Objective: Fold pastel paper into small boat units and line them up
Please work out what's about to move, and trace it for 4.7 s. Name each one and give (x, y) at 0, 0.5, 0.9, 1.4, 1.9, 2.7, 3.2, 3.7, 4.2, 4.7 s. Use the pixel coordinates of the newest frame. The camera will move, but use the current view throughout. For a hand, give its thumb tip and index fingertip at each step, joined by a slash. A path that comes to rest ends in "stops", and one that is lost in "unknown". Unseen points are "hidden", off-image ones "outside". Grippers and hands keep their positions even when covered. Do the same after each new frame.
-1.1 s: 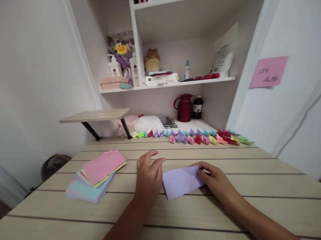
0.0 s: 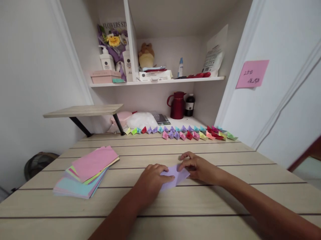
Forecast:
lavender origami paper: (174, 177) (167, 177) (170, 175) (170, 174) (169, 175) (165, 157) (164, 162) (187, 171) (187, 172) (181, 170)
left hand: (167, 181)/(177, 180) (160, 178)/(169, 169) (166, 179)/(178, 181) (171, 181)/(179, 182) (171, 180)/(178, 179) (167, 165)/(171, 165) (159, 159)/(158, 161) (166, 168)/(170, 167) (177, 188)/(182, 175) (173, 185)/(177, 174)
right hand: (190, 177)/(180, 174) (174, 169)/(178, 167) (181, 159)/(179, 159) (177, 167)/(182, 164) (174, 167)/(178, 166) (172, 155)/(181, 159) (175, 155)/(171, 146) (180, 166)/(186, 169) (185, 157)/(179, 156) (190, 171)/(178, 164)

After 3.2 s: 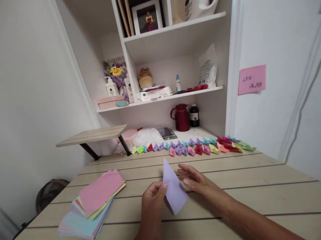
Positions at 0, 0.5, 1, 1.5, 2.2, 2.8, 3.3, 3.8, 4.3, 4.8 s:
lavender origami paper: (174, 188) (202, 198) (202, 199) (194, 197) (188, 198) (190, 196) (188, 197) (194, 164) (187, 168) (188, 169)
left hand: (167, 184)/(167, 186) (176, 195)/(181, 194) (193, 222)/(196, 204) (187, 218)/(191, 202) (189, 219)/(192, 203) (187, 231)/(197, 211) (190, 219)/(201, 216) (179, 168)/(177, 172) (185, 172)/(185, 177) (183, 174)/(182, 176)
right hand: (184, 180)/(179, 167) (193, 191)/(200, 195) (196, 180)/(190, 178) (206, 198)/(190, 189) (192, 193)/(197, 191) (195, 178)/(192, 179) (190, 198)/(194, 194) (195, 166)/(197, 170) (189, 171)/(193, 174) (192, 168)/(196, 174)

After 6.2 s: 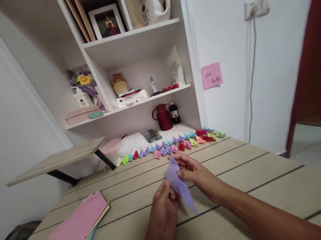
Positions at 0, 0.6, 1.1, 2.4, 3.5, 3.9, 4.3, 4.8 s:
lavender origami paper: (179, 185) (179, 192) (173, 207) (174, 211) (176, 209) (175, 209) (174, 208) (174, 214)
left hand: (169, 182)/(171, 193) (171, 184)/(170, 193) (157, 195)/(158, 187) (164, 212)/(172, 213) (165, 218)/(174, 208) (164, 218)/(174, 207) (163, 215)/(174, 208) (162, 207)/(166, 205)
right hand: (179, 177)/(171, 160) (183, 193)/(177, 181) (184, 201)/(176, 197) (181, 204)/(179, 204) (178, 195)/(175, 187) (176, 190)/(177, 191) (179, 203)/(173, 194) (174, 203)/(171, 191)

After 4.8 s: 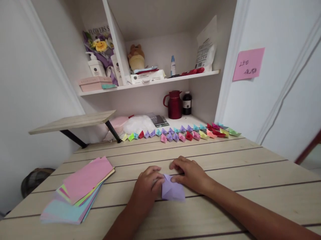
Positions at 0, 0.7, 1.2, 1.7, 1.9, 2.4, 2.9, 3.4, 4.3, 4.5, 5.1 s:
lavender origami paper: (172, 188) (174, 196) (174, 197) (175, 185) (167, 173) (171, 177) (175, 169) (168, 181) (172, 181) (171, 181) (177, 181)
left hand: (163, 180)/(166, 180) (171, 197)/(163, 189) (176, 204)/(167, 182) (166, 184)/(165, 186) (161, 176)/(160, 180) (167, 181)/(163, 179) (162, 181)/(161, 173) (154, 184)/(166, 175) (167, 184)/(165, 185) (166, 185)/(169, 176) (167, 187)/(178, 182)
right hand: (174, 180)/(172, 170) (176, 186)/(173, 180) (169, 186)/(173, 190) (168, 174)/(169, 177) (168, 181)/(167, 170) (169, 179)/(169, 176) (173, 171)/(174, 173) (175, 183)/(171, 186) (177, 178)/(182, 179) (177, 178)/(178, 174) (185, 178)/(184, 180)

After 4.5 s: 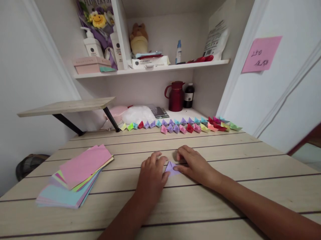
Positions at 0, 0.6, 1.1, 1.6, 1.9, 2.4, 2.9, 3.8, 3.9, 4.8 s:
lavender origami paper: (171, 169) (177, 170) (172, 172) (171, 167) (169, 165) (168, 153) (170, 153) (175, 162) (176, 163) (177, 171)
left hand: (166, 173)/(170, 165) (166, 175)/(178, 170) (173, 181)/(176, 167) (169, 169)/(175, 165) (170, 169)/(173, 164) (170, 162)/(167, 151) (168, 153)/(170, 157) (169, 158)/(172, 166) (170, 158)/(172, 167) (171, 165)/(174, 169)
right hand: (176, 167)/(179, 163) (186, 167)/(184, 169) (179, 173)/(171, 167) (175, 172)/(171, 170) (173, 167)/(172, 169) (172, 156)/(173, 166) (171, 158)/(172, 167) (180, 151)/(171, 151) (179, 153)/(170, 152) (177, 170)/(177, 165)

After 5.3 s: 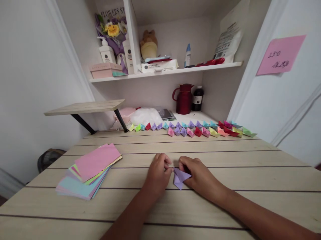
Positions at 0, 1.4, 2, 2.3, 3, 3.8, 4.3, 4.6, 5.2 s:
lavender origami paper: (181, 178) (182, 182) (179, 188) (176, 183) (173, 185) (171, 180) (173, 181) stops
left hand: (169, 170)/(171, 166) (175, 181)/(181, 180) (171, 190)/(179, 187) (168, 190)/(176, 184) (165, 184)/(168, 179) (160, 190)/(168, 183) (170, 187)/(172, 178) (168, 181)/(170, 179) (169, 176)/(166, 179)
right hand: (186, 176)/(184, 174) (192, 184)/(182, 174) (183, 175)/(176, 175) (183, 171)/(174, 168) (182, 192)/(175, 183) (181, 184)/(171, 171) (179, 193)/(170, 177) (179, 186)/(172, 179) (175, 175)/(177, 175)

